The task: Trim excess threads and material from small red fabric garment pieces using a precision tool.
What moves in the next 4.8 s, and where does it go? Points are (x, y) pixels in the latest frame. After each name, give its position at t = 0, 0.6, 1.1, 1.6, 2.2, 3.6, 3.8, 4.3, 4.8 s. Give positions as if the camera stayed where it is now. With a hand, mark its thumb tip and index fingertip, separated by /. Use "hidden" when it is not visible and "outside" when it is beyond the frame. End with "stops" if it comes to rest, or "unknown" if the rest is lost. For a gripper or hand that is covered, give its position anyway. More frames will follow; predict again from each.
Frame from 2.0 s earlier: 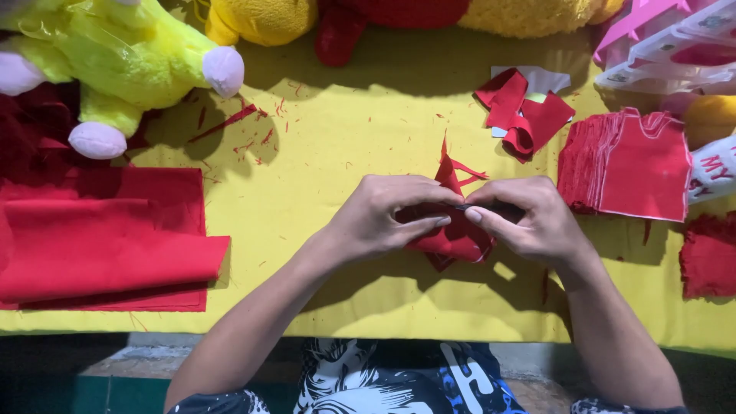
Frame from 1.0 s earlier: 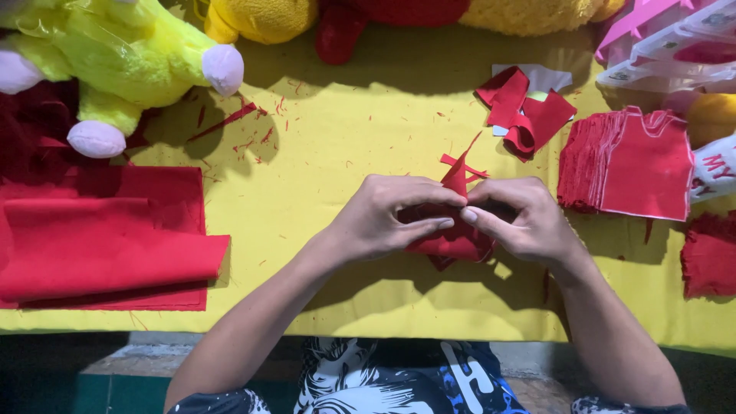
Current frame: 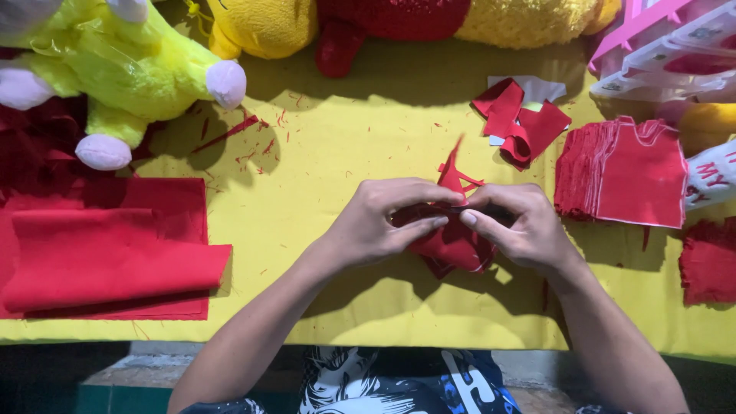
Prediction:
black thread snips: (492, 212) (492, 213) (494, 216) (493, 216) (493, 216) (488, 219) (489, 218) (494, 206) (499, 194)
red fabric garment piece with white outline: (453, 239) (446, 240) (446, 241) (445, 241) (445, 242) (447, 248) (446, 248) (445, 230) (429, 222)
left hand: (450, 220)/(463, 202) (445, 216)/(457, 204) (446, 220)/(458, 204) (444, 222)/(459, 205) (446, 223)/(461, 207) (448, 230)/(466, 209) (447, 228)/(464, 205) (433, 205)/(447, 192) (416, 212)/(388, 201)
right hand: (462, 211)/(456, 212) (462, 213)/(456, 214) (461, 214)/(456, 217) (459, 216)/(454, 217) (458, 217)/(454, 218) (450, 220)/(456, 227) (454, 219)/(456, 222) (469, 215)/(461, 193) (465, 209)/(464, 162)

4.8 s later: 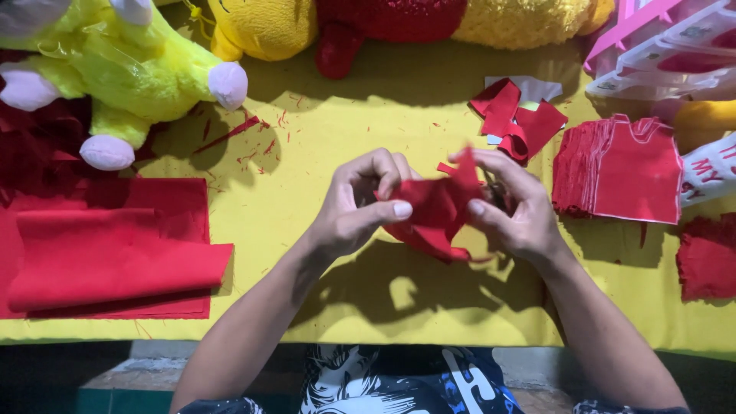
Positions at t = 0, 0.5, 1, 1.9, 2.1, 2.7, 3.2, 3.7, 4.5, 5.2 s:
black thread snips: (497, 193) (522, 161) (510, 168) (517, 184) (530, 180) (511, 178) (488, 196) (480, 200) (486, 201) (482, 212)
red fabric garment piece with white outline: (428, 221) (421, 287) (426, 298) (442, 190) (443, 169) (443, 173) (423, 199) (420, 201) (428, 222) (422, 226)
plain red fabric offcut: (459, 187) (482, 133) (475, 136) stops
left hand: (414, 211)/(387, 200) (428, 203)/(426, 164) (428, 275)/(434, 262) (414, 190)/(426, 174) (422, 198)/(440, 194) (404, 170)/(410, 116) (435, 196)/(409, 122) (443, 191)/(429, 167) (443, 207)/(445, 197) (432, 201)/(437, 197)
right hand: (463, 208)/(462, 162) (486, 163)/(487, 158) (485, 172)/(498, 136) (484, 188)/(473, 177) (500, 187)/(482, 160) (470, 191)/(495, 127) (439, 211)/(455, 141) (436, 217)/(440, 152) (452, 211)/(455, 205) (459, 219)/(447, 205)

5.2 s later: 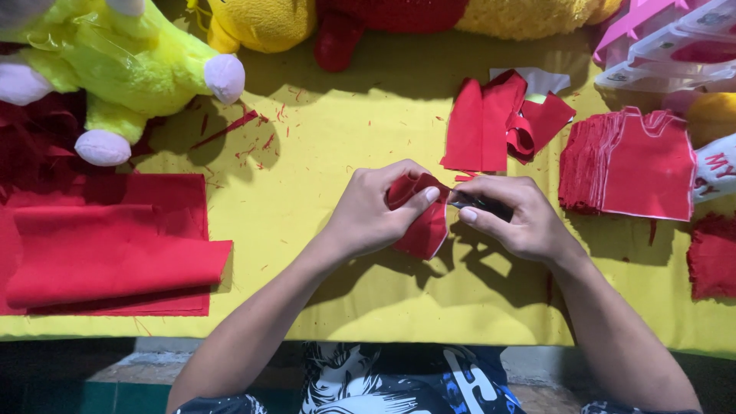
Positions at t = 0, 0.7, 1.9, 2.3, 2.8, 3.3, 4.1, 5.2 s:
right hand: (459, 212)/(447, 198) (464, 202)/(450, 187) (467, 197)/(451, 189) (464, 201)/(447, 191) (463, 202)/(447, 190) (459, 199)/(444, 189) stops

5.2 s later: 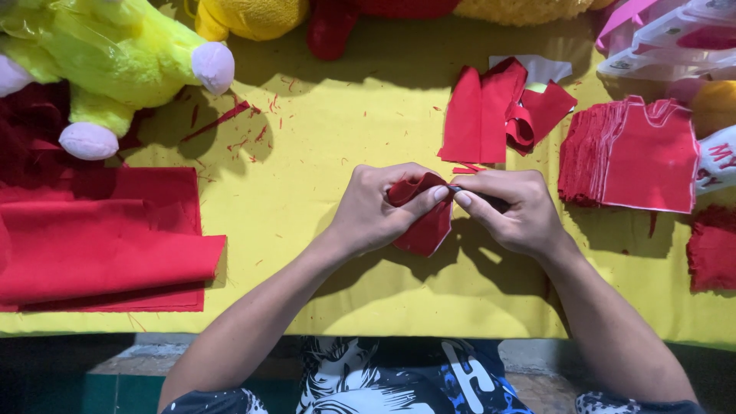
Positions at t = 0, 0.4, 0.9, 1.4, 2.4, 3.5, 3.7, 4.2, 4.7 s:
black thread snips: (482, 197) (481, 197) (482, 197) (481, 197) (492, 192) (484, 200) (483, 201) (483, 209) (482, 211)
red fabric garment piece with white outline: (421, 215) (420, 216) (421, 217) (421, 216) (425, 218) (424, 225) (422, 229) (416, 239) (414, 240)
left hand: (442, 193)/(446, 188) (440, 193)/(445, 188) (442, 196)/(447, 191) (440, 195)/(444, 193) (440, 197)/(441, 191) (443, 200)/(447, 193) (443, 200)/(447, 195) (441, 206)/(443, 202) (431, 203)/(436, 206)
right hand: (457, 193)/(443, 184) (459, 191)/(446, 190) (457, 191)/(443, 187) (456, 192)/(442, 189) (466, 189)/(454, 178) (458, 193)/(446, 194) (459, 195)/(444, 196) (457, 204)/(445, 204) (457, 207)/(443, 209)

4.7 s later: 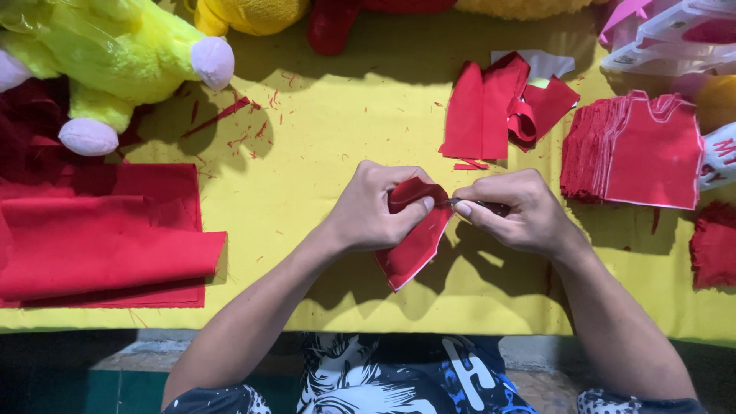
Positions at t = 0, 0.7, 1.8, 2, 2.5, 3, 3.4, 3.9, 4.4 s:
black thread snips: (483, 207) (481, 214) (481, 220) (482, 219) (483, 219) (482, 217) (483, 218) (494, 201) (504, 188)
left hand: (431, 198)/(436, 201) (431, 205)/(430, 209) (431, 213)/(427, 222) (432, 215)/(426, 222) (437, 213)/(426, 222) (435, 210)/(425, 220) (436, 209)/(428, 219) (434, 207)/(429, 215) (429, 201)/(431, 199)
right hand: (458, 203)/(444, 205) (456, 215)/(442, 217) (457, 223)/(445, 228) (455, 223)/(443, 226) (457, 223)/(442, 224) (456, 219)/(440, 221) (456, 219)/(441, 221) (462, 214)/(451, 196) (471, 194)/(471, 186)

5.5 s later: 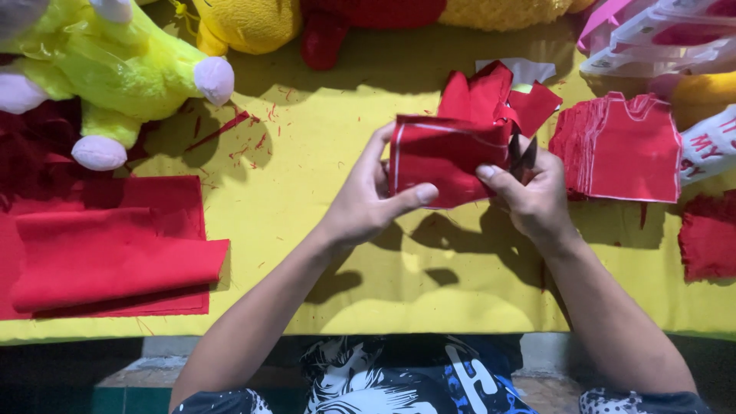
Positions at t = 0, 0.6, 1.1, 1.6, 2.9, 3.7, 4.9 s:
black thread snips: (521, 159) (521, 158) (479, 170) (484, 159) (462, 184) stops
red fabric garment piece with white outline: (451, 161) (445, 141) (405, 151) (400, 138) (388, 164) (396, 167) (397, 171)
left hand: (439, 197)/(421, 121) (428, 181)/(424, 158) (429, 181)/(418, 161) (429, 155)/(411, 155) (421, 160)/(425, 157) (431, 172)/(430, 164) (433, 174)/(431, 166)
right hand: (468, 170)/(478, 168) (475, 158)/(486, 163) (444, 169)/(453, 175) (458, 158)/(456, 149) (449, 184)/(436, 179) (453, 181)/(448, 198) (449, 178)/(443, 193)

